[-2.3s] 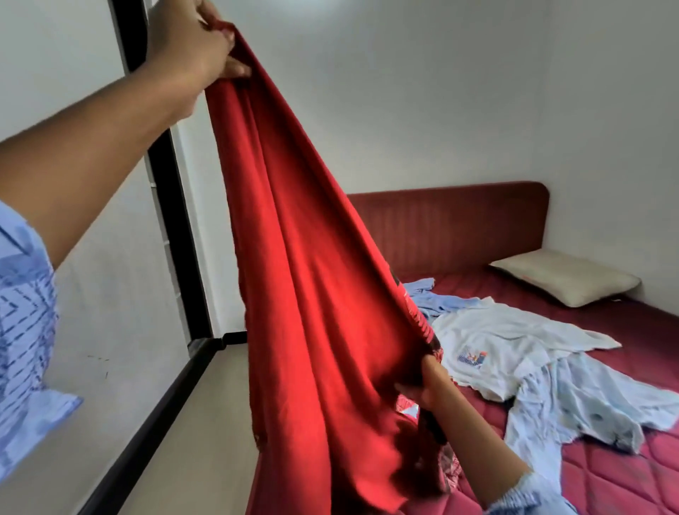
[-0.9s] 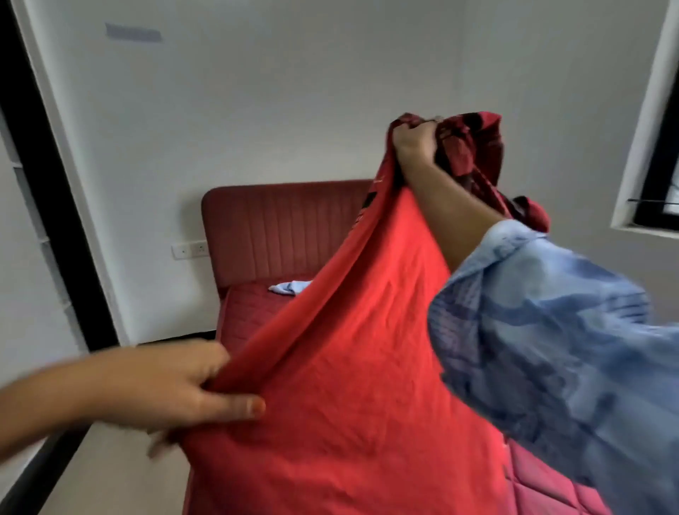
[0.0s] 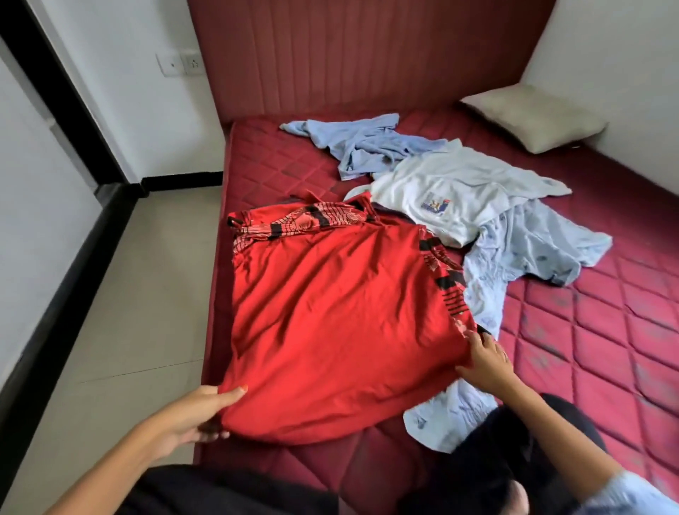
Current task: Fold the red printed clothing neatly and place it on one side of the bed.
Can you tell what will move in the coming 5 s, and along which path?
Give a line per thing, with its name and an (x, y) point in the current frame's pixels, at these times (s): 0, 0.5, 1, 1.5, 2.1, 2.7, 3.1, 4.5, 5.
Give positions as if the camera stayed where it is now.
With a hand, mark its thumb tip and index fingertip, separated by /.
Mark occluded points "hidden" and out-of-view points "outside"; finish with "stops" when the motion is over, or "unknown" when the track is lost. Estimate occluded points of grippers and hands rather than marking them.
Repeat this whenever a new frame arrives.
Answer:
red printed long-sleeve shirt: (339, 319) (351, 317) (357, 311) (364, 301) (362, 294) (376, 269) (419, 182) hidden outside
left hand: (249, 391)/(244, 403) (250, 381)/(247, 393) (249, 355)/(254, 349) (244, 348)/(243, 311) (205, 316)/(189, 315) (125, 240)/(148, 218) (218, 138)/(218, 123) unknown
right hand: (454, 372)/(466, 333) (457, 344)/(480, 335) (455, 397)/(444, 364) (479, 338)/(477, 341) (480, 275)/(499, 276) (588, 231)/(565, 226) outside unknown

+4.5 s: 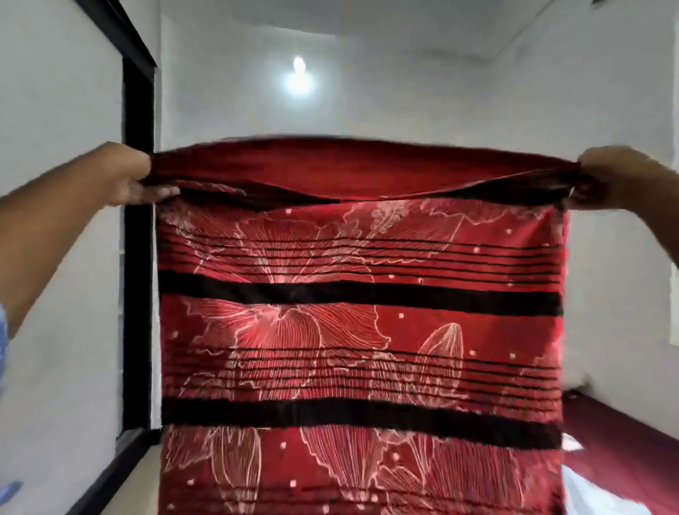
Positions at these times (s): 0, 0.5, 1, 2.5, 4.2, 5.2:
red printed long-sleeve shirt: hidden (363, 330) (358, 346) outside outside outside

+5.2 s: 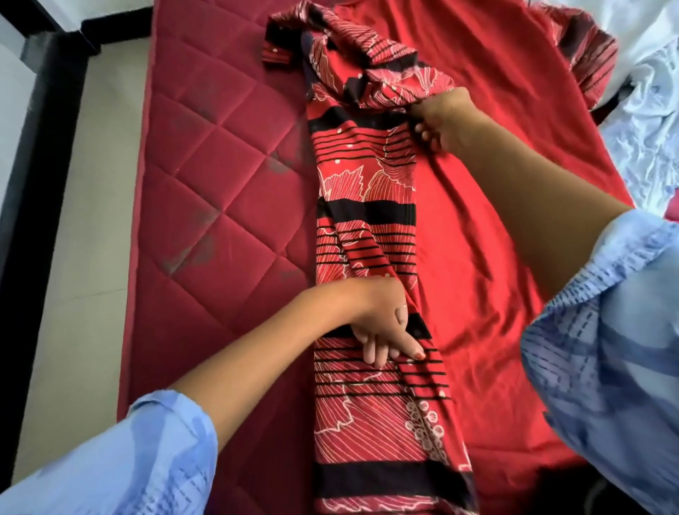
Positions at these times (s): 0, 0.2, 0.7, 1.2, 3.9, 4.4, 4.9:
red printed long-sleeve shirt: (446, 250) (458, 243) (458, 260) (484, 212) (468, 203) (463, 195) (510, 187)
left hand: (424, 351)/(395, 351) (432, 363)/(415, 363) (401, 158)/(395, 172) (333, 50)/(348, 22) (381, 30)/(377, 49) outside (457, 250)/(441, 226)
right hand: (415, 110)/(418, 113) (457, 65)/(454, 59) (398, 181)/(410, 161) (404, 185)/(412, 162) unknown

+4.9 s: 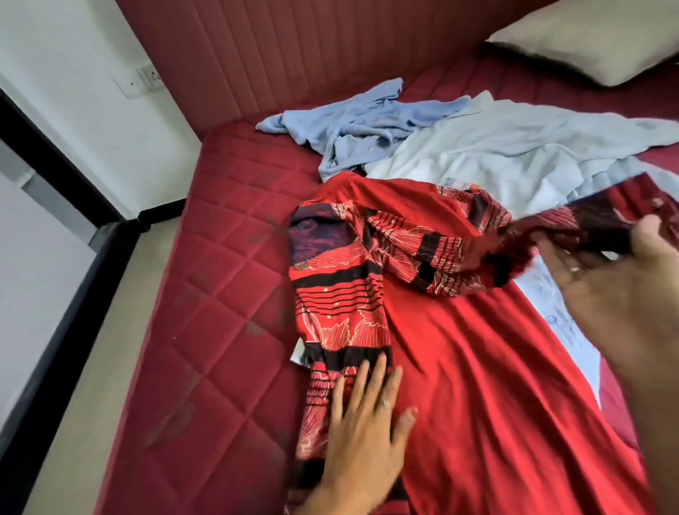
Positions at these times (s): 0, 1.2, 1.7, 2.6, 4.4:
red printed long-sleeve shirt: (435, 345) (424, 447) (414, 498) outside (339, 482)
left hand: (408, 405)/(398, 375) outside outside outside outside
right hand: (649, 214)/(567, 208) outside/(674, 495) outside outside (339, 236)/(319, 240)

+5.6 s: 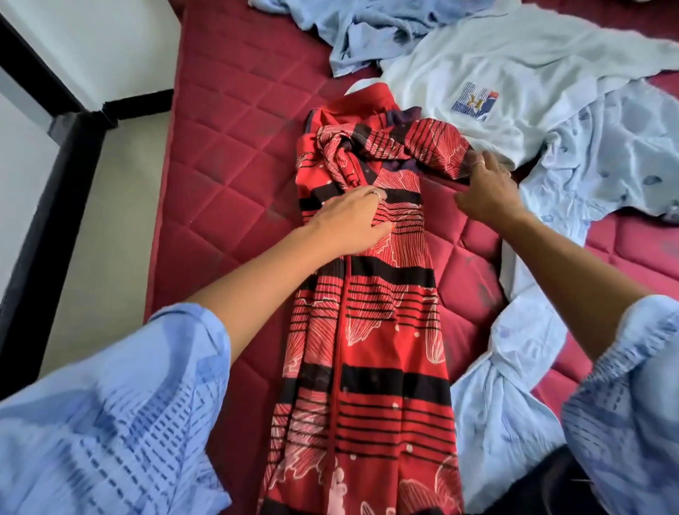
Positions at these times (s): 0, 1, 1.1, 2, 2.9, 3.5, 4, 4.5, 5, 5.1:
red printed long-sleeve shirt: (366, 308) (372, 314) (373, 331) (392, 331) (379, 246) (372, 275) (367, 324) (382, 361) (386, 353) (381, 348)
left hand: (391, 220)/(382, 188) (360, 234)/(346, 206) (361, 249)/(348, 219) (384, 272)/(389, 282) (362, 186)/(368, 186) (365, 231)/(338, 203) (373, 405)/(352, 368) (408, 404)/(404, 402) (425, 398)/(411, 422) (406, 420)/(396, 429)
right hand: (457, 195)/(473, 154) (545, 124)/(557, 156) (606, 176)/(609, 195) (448, 268)/(453, 271) (402, 104)/(384, 113) (407, 307)/(404, 311) (408, 410)/(434, 430) (413, 402)/(435, 443) (411, 420)/(421, 490) (411, 450)/(440, 509)

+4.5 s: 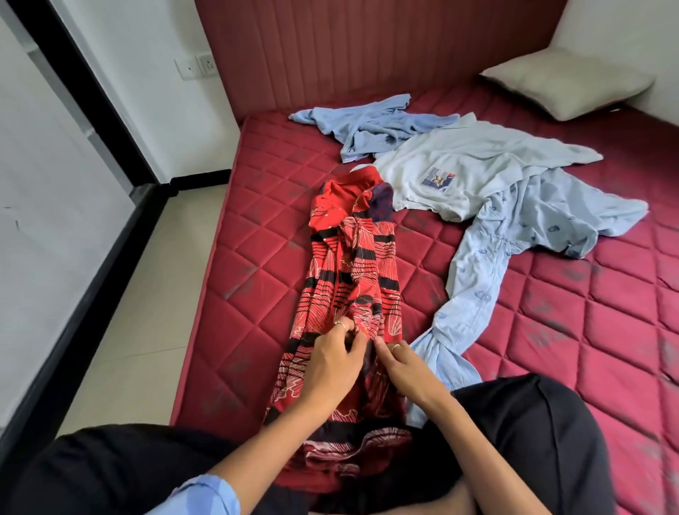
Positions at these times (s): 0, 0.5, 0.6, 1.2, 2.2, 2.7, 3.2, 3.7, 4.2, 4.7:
red printed long-sleeve shirt: (350, 308) (354, 309) (354, 310) (346, 315) (339, 314) (331, 356) (345, 320) (342, 304) (337, 285) (319, 382)
left hand: (363, 330)/(362, 332) (376, 334)/(369, 355) (368, 359)/(362, 371) (293, 379)/(271, 392) (323, 410)/(322, 408) (279, 450)/(295, 454) (281, 359)/(285, 390) (304, 383)/(307, 393) (311, 337)/(311, 349) (296, 342)/(317, 375)
right hand: (369, 336)/(383, 368) (371, 359)/(374, 400) (372, 383)/(385, 412) (362, 379)/(362, 356) (369, 435)/(326, 382) (360, 465)/(352, 471) (359, 300)/(352, 295) (344, 291)/(357, 268) (349, 369)/(342, 341) (299, 438)/(303, 412)

